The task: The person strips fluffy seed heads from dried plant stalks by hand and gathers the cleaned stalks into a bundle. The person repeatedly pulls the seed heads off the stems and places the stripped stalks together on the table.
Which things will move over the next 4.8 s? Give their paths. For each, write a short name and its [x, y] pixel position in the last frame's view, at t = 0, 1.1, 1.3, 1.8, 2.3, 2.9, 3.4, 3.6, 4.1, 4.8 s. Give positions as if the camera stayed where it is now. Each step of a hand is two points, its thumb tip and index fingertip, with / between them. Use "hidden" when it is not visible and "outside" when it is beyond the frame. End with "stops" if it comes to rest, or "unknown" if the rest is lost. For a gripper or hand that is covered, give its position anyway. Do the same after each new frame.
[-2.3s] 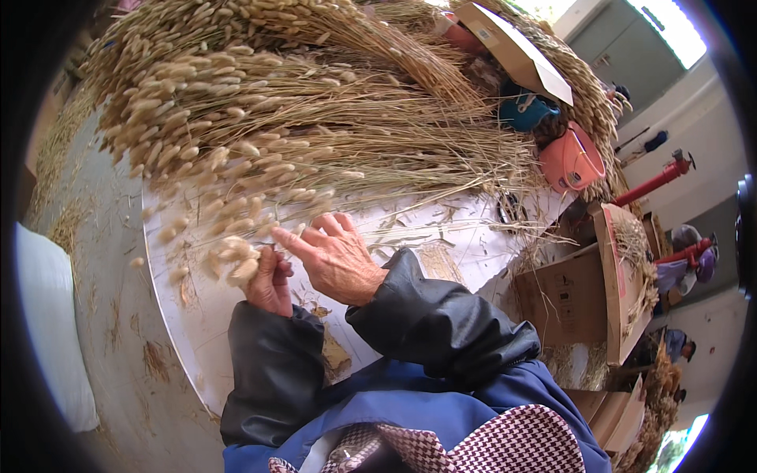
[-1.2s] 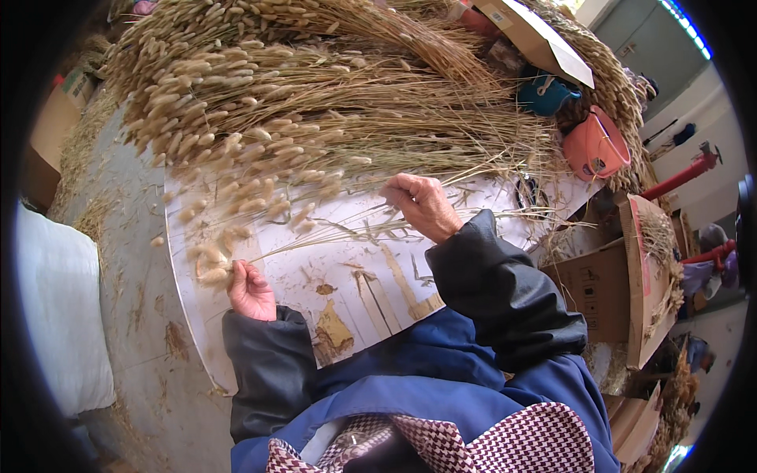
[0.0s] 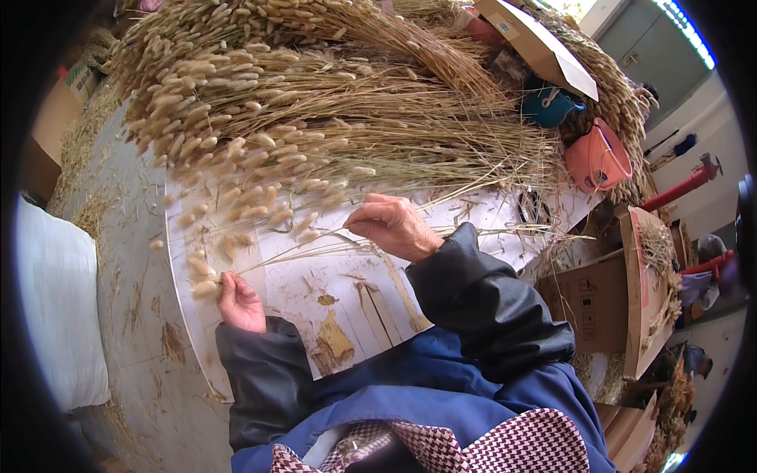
small bunch of bunny tail grass stalks: [307, 252] [315, 246] [307, 251] [276, 275] [362, 252] [351, 247] [340, 246] [321, 241] [333, 239] [321, 247]
left hand: [219, 276]/[226, 275] [211, 276]/[216, 272] [203, 278]/[207, 272] [146, 338]/[150, 335] [221, 283]/[224, 279] [285, 252]/[287, 255] [284, 249]/[289, 250] [279, 244]/[284, 245] [289, 248]/[286, 243] [298, 247]/[300, 247]
right hand: [353, 230]/[351, 225] [378, 238]/[379, 234] [374, 224]/[376, 223] [349, 253]/[345, 252] [535, 221]/[539, 218] [403, 109]/[413, 107] [393, 128]/[391, 135] [392, 205]/[393, 205] [397, 195]/[400, 194] [338, 226]/[337, 224]

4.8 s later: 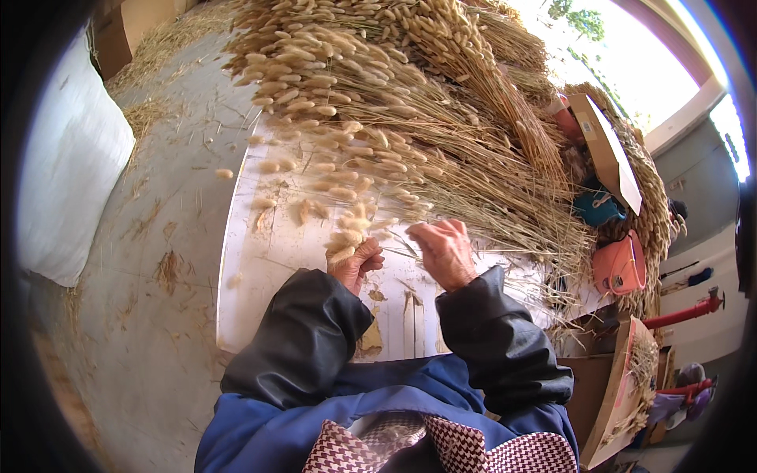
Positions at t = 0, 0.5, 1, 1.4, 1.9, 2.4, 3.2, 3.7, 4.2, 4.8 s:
small bunch of bunny tail grass stalks: [390, 248] [368, 246] [412, 249] [411, 252] [400, 251] [353, 266] [408, 273] [395, 267] [410, 268] [405, 272]
left hand: [372, 240]/[370, 241] [360, 238]/[358, 238] [327, 227]/[332, 231] [310, 223]/[314, 228] [308, 224]/[312, 228] [291, 245]/[295, 247] [319, 250]/[321, 254] [295, 246]/[299, 247] [311, 250]/[315, 255] [330, 254]/[331, 260]
right hand: [417, 237]/[416, 235] [395, 259]/[391, 252] [477, 253]/[475, 248] [491, 264]/[493, 259] [488, 257]/[489, 257] [385, 283]/[389, 261] [523, 312]/[539, 272] [440, 279]/[437, 267] [561, 305]/[568, 282] [495, 224]/[493, 217]

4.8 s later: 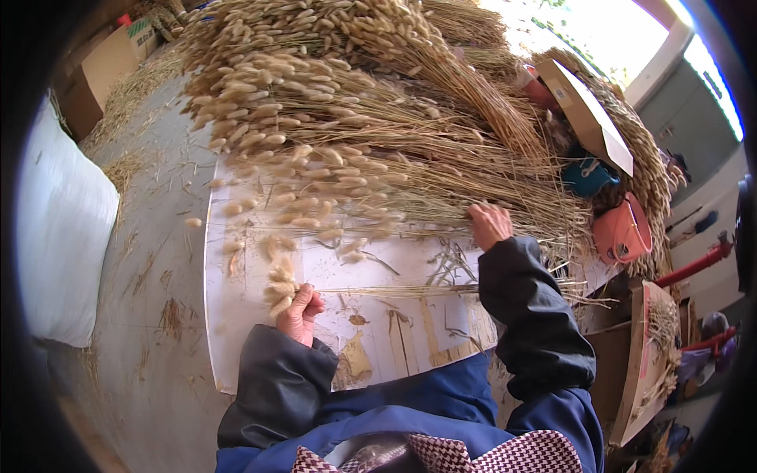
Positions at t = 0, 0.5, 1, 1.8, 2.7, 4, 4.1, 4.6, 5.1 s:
small bunch of bunny tail grass stalks: [384, 290] [384, 290] [383, 304] hidden [347, 281] [384, 292] [386, 292] [397, 296] [386, 292]
left hand: [304, 286]/[308, 291] [307, 284]/[311, 287] [326, 297]/[327, 297] [315, 269]/[320, 273] [341, 280]/[344, 275] [302, 278]/[305, 283] [300, 277]/[303, 283] [330, 283]/[331, 287] [333, 283]/[334, 283]
right hand: [477, 219]/[474, 211] [479, 241]/[468, 227] [397, 240]/[397, 238] [376, 204]/[383, 205] [366, 289]/[359, 283] [467, 266]/[469, 265] [468, 262]/[473, 260] [437, 244]/[439, 237] [394, 238]/[396, 235]

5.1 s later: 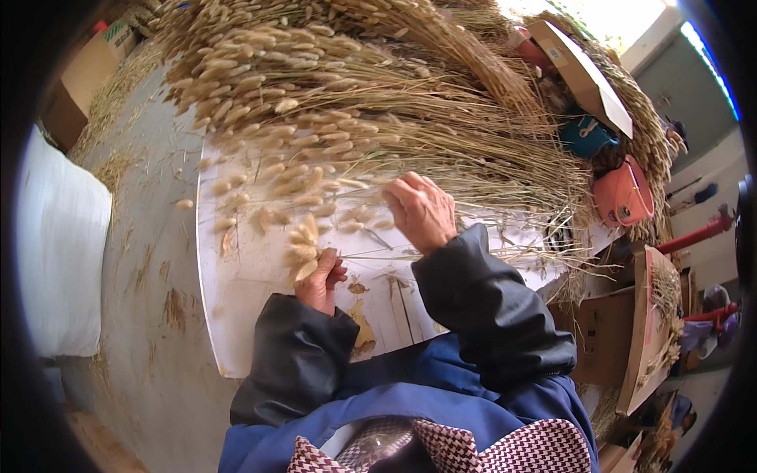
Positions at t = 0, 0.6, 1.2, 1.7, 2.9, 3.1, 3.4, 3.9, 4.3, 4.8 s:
small bunch of bunny tail grass stalks: [384, 258] [381, 255] [343, 255] [336, 255] [359, 251] [373, 249] [379, 249] [385, 257] [380, 257] [359, 255]
left hand: [329, 252]/[330, 252] [320, 247]/[320, 250] [321, 249]/[322, 251] [315, 249]/[315, 250] [322, 246]/[319, 243] [309, 242]/[310, 244] [309, 241]/[310, 246] [320, 247]/[317, 251] [321, 250]/[320, 254] [330, 250]/[329, 250]
right hand: [389, 200]/[390, 197] [400, 116]/[396, 105] [344, 198]/[345, 198] [336, 186]/[332, 176] [398, 241]/[398, 243] [409, 230]/[409, 223] [426, 234]/[427, 226] [415, 114]/[420, 106] [393, 167]/[384, 151] [341, 211]/[344, 208]

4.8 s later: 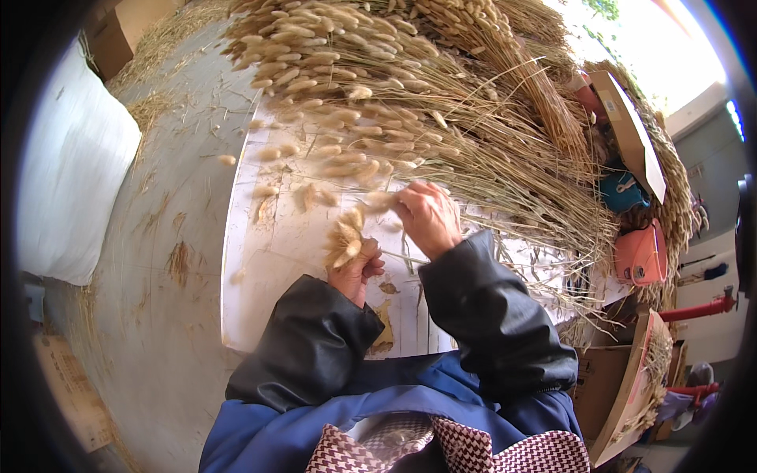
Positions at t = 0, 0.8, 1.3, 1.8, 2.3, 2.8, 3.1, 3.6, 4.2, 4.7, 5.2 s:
small bunch of bunny tail grass stalks: [397, 255] [413, 261] [395, 251] [395, 274] [379, 269] [357, 261] [343, 266] [384, 262] [376, 255] [354, 270] [359, 273]
left hand: [370, 244]/[368, 243] [354, 244]/[353, 246] [310, 231]/[313, 240] [343, 255]/[343, 251] [351, 259]/[345, 258] [352, 266]/[365, 259] [340, 267]/[341, 264] [326, 250]/[322, 247] [252, 234]/[259, 238] [230, 253]/[237, 253] [206, 264]/[218, 264]
right hand: [392, 208]/[394, 206] [422, 225]/[424, 222] [515, 217]/[512, 200] [430, 213]/[429, 215] [402, 181]/[401, 179] [369, 255]/[366, 256] [353, 268]/[349, 253] [410, 235]/[427, 256] [500, 199]/[507, 200] [490, 213]/[484, 200] [480, 255]/[482, 244]

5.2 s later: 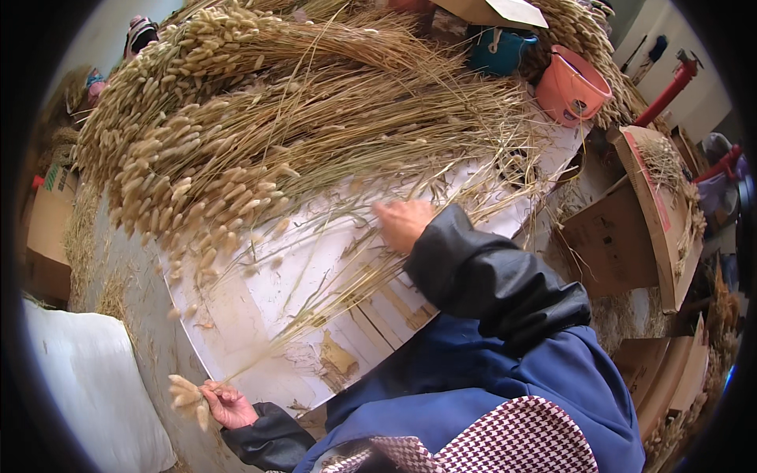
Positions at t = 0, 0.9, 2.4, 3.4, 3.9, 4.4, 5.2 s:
small bunch of bunny tail grass stalks: [307, 317] [297, 323] [463, 334] [418, 325] [424, 335] [420, 340] [456, 324]
left hand: [200, 391]/[207, 386] [177, 438]/[181, 436] [240, 310]/[246, 315] [293, 322]/[306, 330] [298, 318]/[307, 324] [303, 327]/[313, 333] [310, 282]/[318, 294]
right hand: [387, 228]/[383, 216] [451, 148]/[439, 124] [629, 326]/[636, 311] [516, 313]/[517, 311] [557, 323]/[557, 309] [475, 341]/[475, 334] [463, 320]/[466, 316]

